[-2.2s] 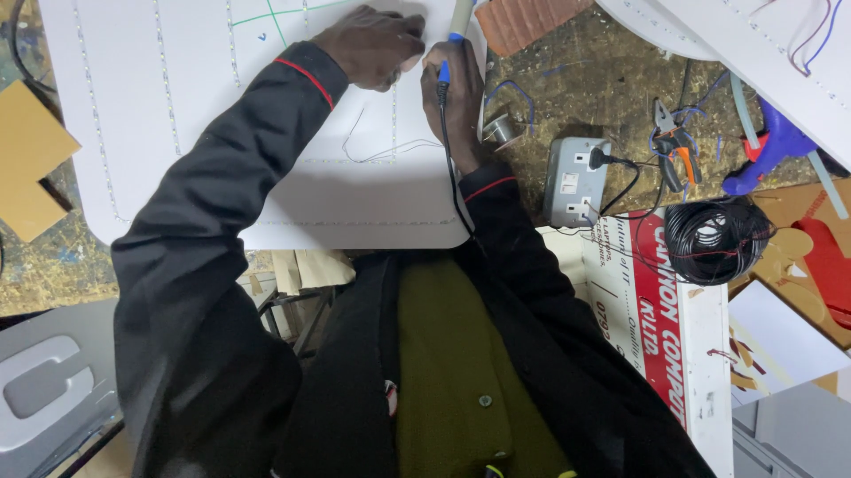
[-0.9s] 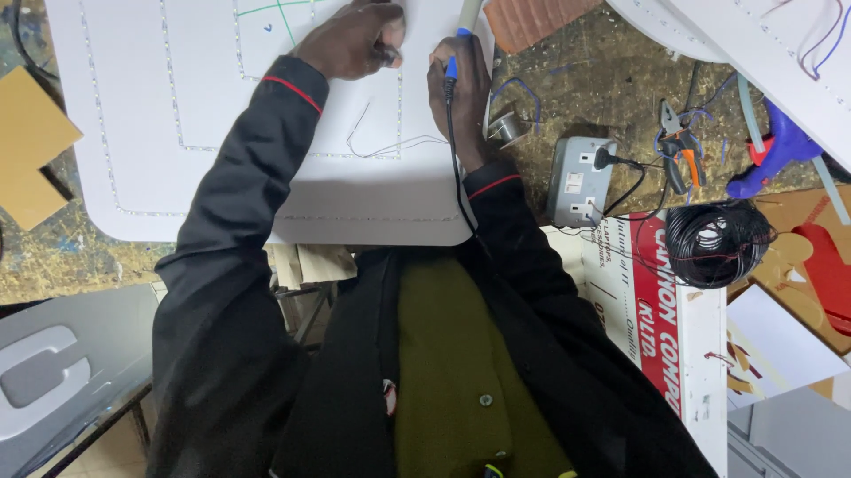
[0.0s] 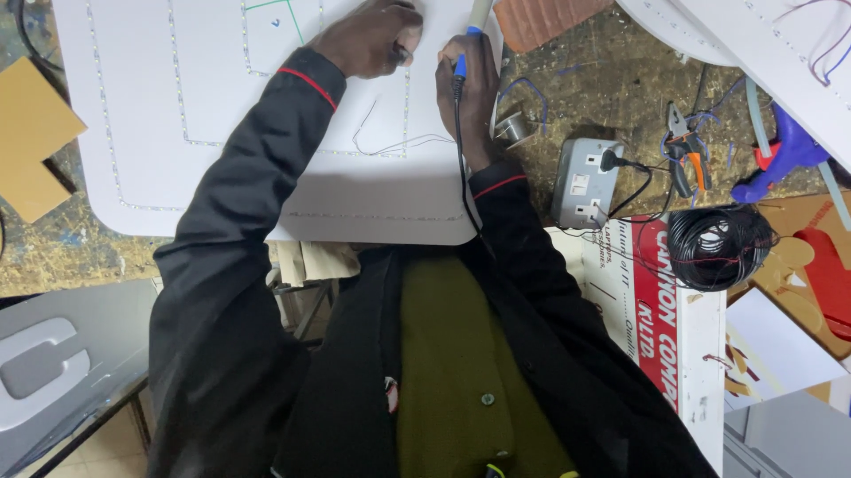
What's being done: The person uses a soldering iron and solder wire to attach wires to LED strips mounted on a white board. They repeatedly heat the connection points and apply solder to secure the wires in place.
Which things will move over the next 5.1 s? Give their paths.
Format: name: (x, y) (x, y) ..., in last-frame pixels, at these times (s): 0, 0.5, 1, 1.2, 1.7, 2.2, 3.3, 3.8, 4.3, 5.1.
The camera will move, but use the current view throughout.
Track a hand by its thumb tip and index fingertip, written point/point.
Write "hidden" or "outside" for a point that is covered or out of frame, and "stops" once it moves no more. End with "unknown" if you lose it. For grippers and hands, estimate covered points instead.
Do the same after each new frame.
blue and grey soldering iron: (476, 24) (475, 25) (477, 23) (476, 24) (471, 25) (455, 40) (492, 114) stops
thin silver solder wire: (387, 147) (387, 147) (387, 147) (387, 147) (387, 147) (390, 155) (424, 116) stops
left hand: (394, 57)/(399, 58) (401, 61)/(400, 56) (405, 60)/(400, 56) (406, 63)/(399, 58) (402, 60)/(383, 58) (362, 131)/(368, 131) (387, 91)/(392, 97) (389, 91)/(393, 97) (396, 84)/(394, 91) (380, 103)/(398, 90)
right hand: (446, 57)/(447, 60) (448, 57)/(447, 62) (447, 57)/(446, 61) (446, 58)/(445, 60) (443, 57)/(439, 60) (451, 90)/(471, 39) (530, 135)/(513, 114) (526, 132)/(501, 136) (528, 135)/(510, 114) (530, 130)/(514, 114)

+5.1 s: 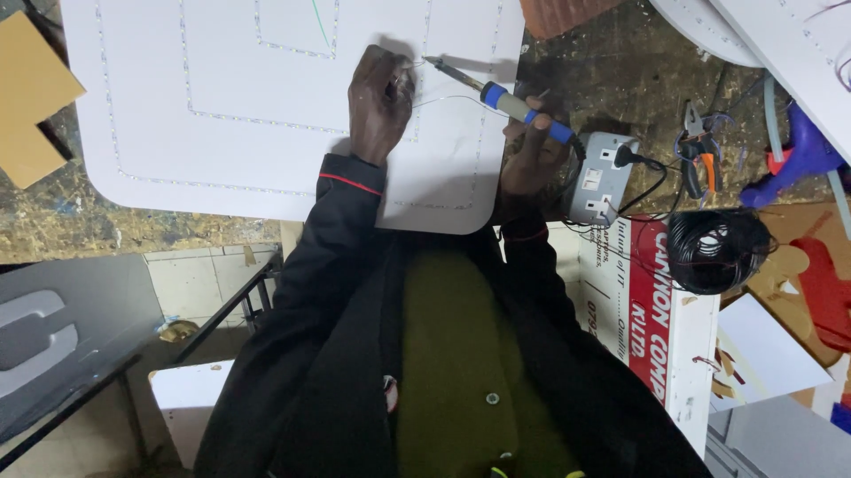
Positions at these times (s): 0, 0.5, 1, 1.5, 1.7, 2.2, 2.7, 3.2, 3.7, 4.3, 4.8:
blue and grey soldering iron: (504, 101) (503, 101) (505, 100) (505, 102) (504, 102) (548, 87) (523, 55) (531, 76) (526, 63) stops
thin silver solder wire: (437, 98) (436, 97) (439, 94) (440, 95) (439, 95) (441, 109) (414, 110) (430, 108) (442, 103) stops
left hand: (391, 85)/(411, 72) (395, 76)/(408, 72) (404, 68)/(410, 69) (401, 75)/(412, 75) (407, 67)/(411, 69) (397, 91)/(406, 81) (336, 91)/(328, 80) (379, 70)/(388, 74) (381, 80)/(401, 61) (385, 77)/(398, 71) (389, 72)/(394, 74)
right hand: (545, 121)/(528, 104) (537, 119)/(530, 108) (544, 123)/(524, 115) (547, 124)/(530, 104) (545, 126)/(528, 106) (583, 129)/(575, 107) (553, 116)/(557, 68) (593, 88)/(558, 77) (579, 65)/(557, 59) (573, 70)/(554, 58) (575, 72)/(558, 59)

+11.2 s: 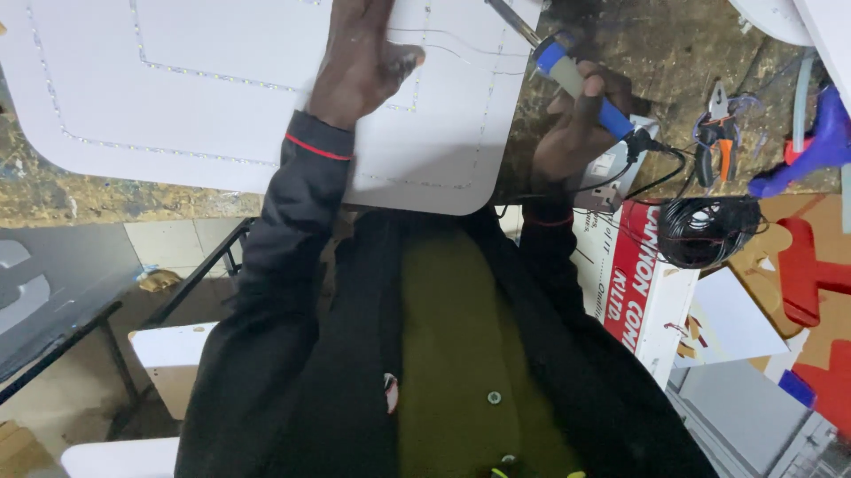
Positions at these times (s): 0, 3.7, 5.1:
blue and grey soldering iron: (557, 64) (553, 71) (592, 55)
thin silver solder wire: (452, 37) hidden (439, 88)

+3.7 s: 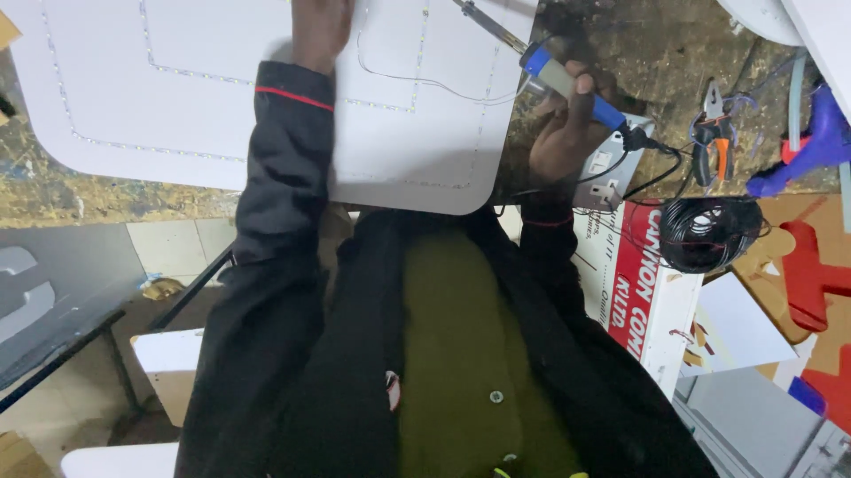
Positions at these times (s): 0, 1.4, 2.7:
blue and grey soldering iron: (545, 69) (581, 52) outside
right hand: (579, 82)/(577, 76) (588, 92)/(589, 67) (531, 25)/(531, 6)

